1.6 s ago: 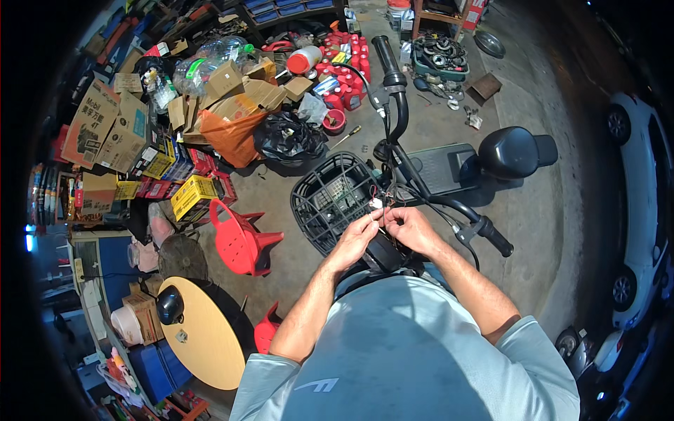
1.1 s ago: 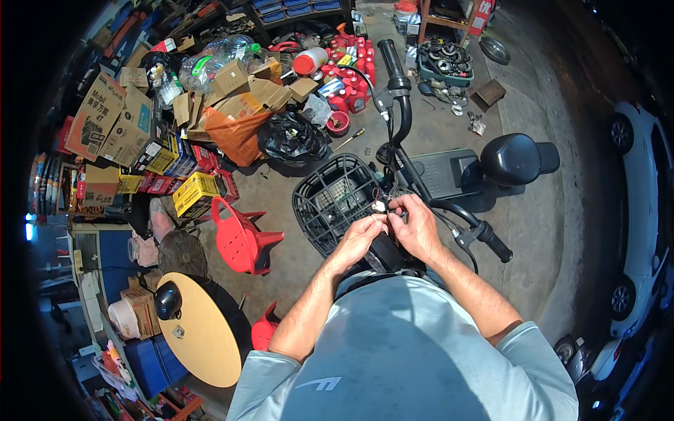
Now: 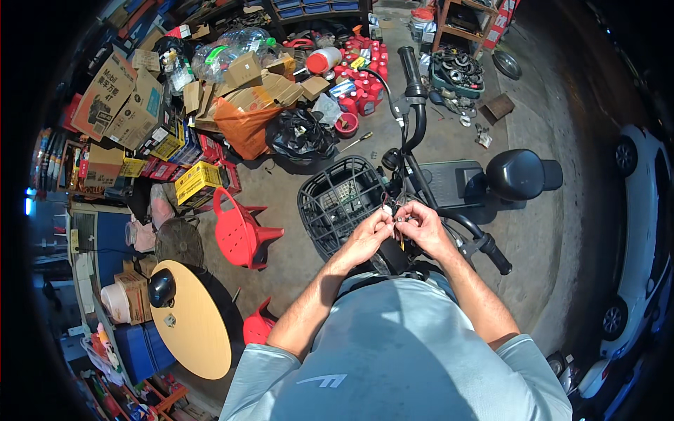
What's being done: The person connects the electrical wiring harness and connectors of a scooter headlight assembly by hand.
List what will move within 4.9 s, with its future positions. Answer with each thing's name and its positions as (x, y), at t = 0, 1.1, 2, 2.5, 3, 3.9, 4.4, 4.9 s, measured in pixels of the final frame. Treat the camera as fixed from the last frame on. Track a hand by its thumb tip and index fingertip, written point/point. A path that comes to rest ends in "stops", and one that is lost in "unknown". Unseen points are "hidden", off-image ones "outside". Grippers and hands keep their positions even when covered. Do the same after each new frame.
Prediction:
right hand: (399, 225)/(399, 219) (395, 228)/(402, 224) (393, 226)/(400, 224) (391, 229)/(395, 227) (394, 204)/(394, 197) (406, 224)/(409, 214) (406, 225)/(410, 216) (403, 200)/(405, 197)

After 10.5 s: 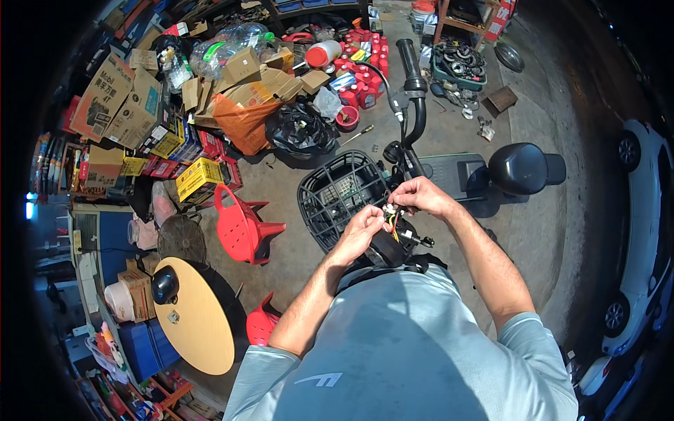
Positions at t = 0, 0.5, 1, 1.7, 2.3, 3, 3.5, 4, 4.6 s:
right hand: (395, 199)/(391, 201) (397, 204)/(391, 201) (397, 205)/(394, 203) (398, 206)/(395, 204) (398, 217)/(390, 211) (409, 210)/(402, 206) (408, 210)/(401, 206) (394, 217)/(391, 212) (392, 219)/(390, 215)

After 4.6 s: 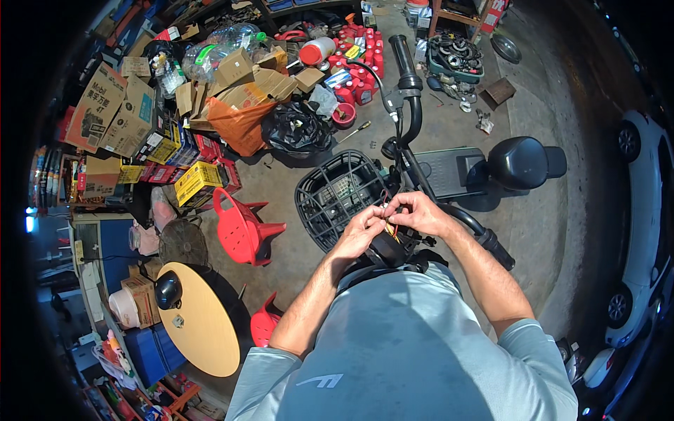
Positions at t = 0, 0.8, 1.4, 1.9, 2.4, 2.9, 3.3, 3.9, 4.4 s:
right hand: (391, 221)/(388, 217) (402, 213)/(393, 202) (403, 198)/(402, 193) (401, 204)/(394, 199) (395, 205)/(394, 199) (396, 211)/(394, 205) stops

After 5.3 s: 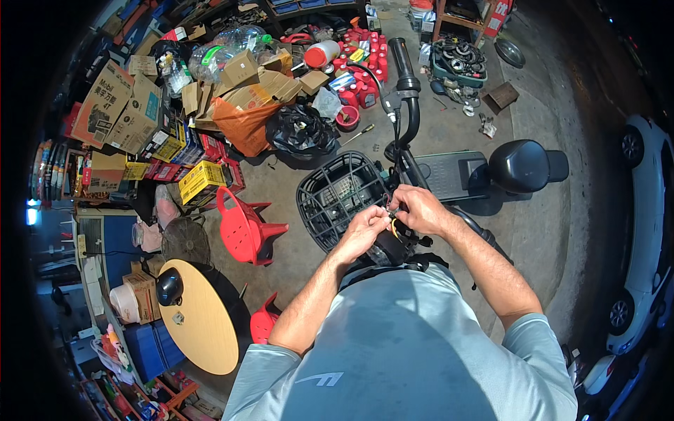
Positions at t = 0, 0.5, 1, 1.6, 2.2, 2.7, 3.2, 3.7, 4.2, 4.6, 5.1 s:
black scooter headlight assembly: (394, 244) (395, 244) (394, 243) (393, 242) (394, 238) (374, 242) (364, 237) (368, 240) (358, 211) (357, 201) (366, 209)
left hand: (389, 219)/(390, 220) (389, 219)/(392, 221) (389, 219)/(391, 221) (387, 218)/(390, 220) (387, 220)/(388, 219) (368, 227)/(369, 218) (355, 226)/(356, 215) (353, 227)/(360, 214) (331, 188)/(347, 189) (320, 177)/(335, 177) (347, 162)/(345, 163)

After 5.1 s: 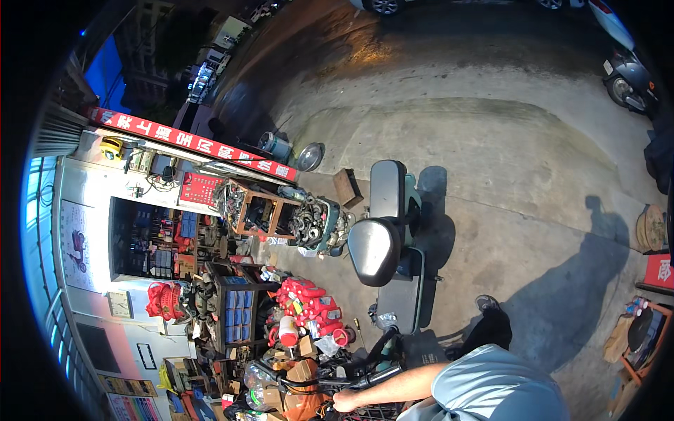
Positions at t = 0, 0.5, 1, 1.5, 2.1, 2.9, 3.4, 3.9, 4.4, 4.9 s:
black scooter headlight assembly: outside outside outside outside outside outside (313, 420) (318, 418) hidden hidden
left hand: outside/(309, 417) (289, 400)/(303, 392) (302, 410)/(318, 403) outside outside outside outside (297, 401)/(303, 395) (293, 345)/(302, 344) (302, 390)/(312, 384)
right hand: (332, 409)/(342, 406) (325, 399)/(330, 402) (330, 400)/(336, 405) (359, 414)/(365, 418) (360, 410)/(365, 415) (358, 412)/(363, 418) (366, 387)/(369, 394) (431, 272)/(429, 279) (471, 259)/(470, 263) (464, 252)/(463, 258)

